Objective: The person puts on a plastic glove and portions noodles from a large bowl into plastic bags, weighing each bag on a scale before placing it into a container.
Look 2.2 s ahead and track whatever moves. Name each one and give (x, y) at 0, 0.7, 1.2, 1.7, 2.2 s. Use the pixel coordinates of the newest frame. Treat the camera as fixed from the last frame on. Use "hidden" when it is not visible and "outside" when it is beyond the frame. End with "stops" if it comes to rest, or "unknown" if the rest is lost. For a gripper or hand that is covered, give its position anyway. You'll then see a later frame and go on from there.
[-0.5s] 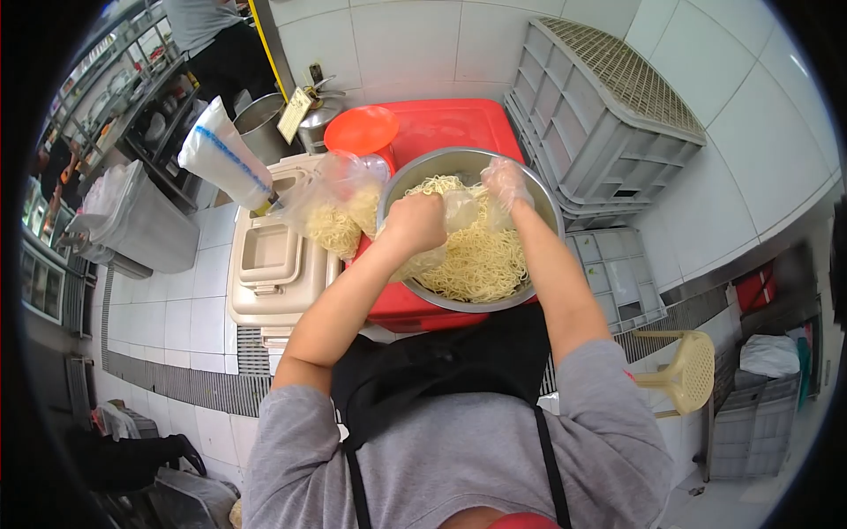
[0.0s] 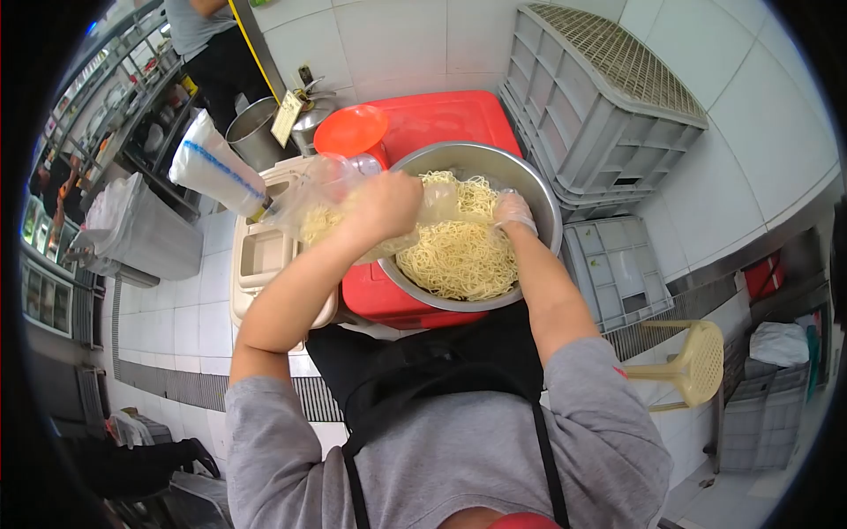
clear plastic bag with noodles: (410, 218) (393, 123) (378, 29) (419, 194) (424, 210)
bunch of yellow noodle strands: hidden hidden (449, 53) (445, 189) (470, 75)

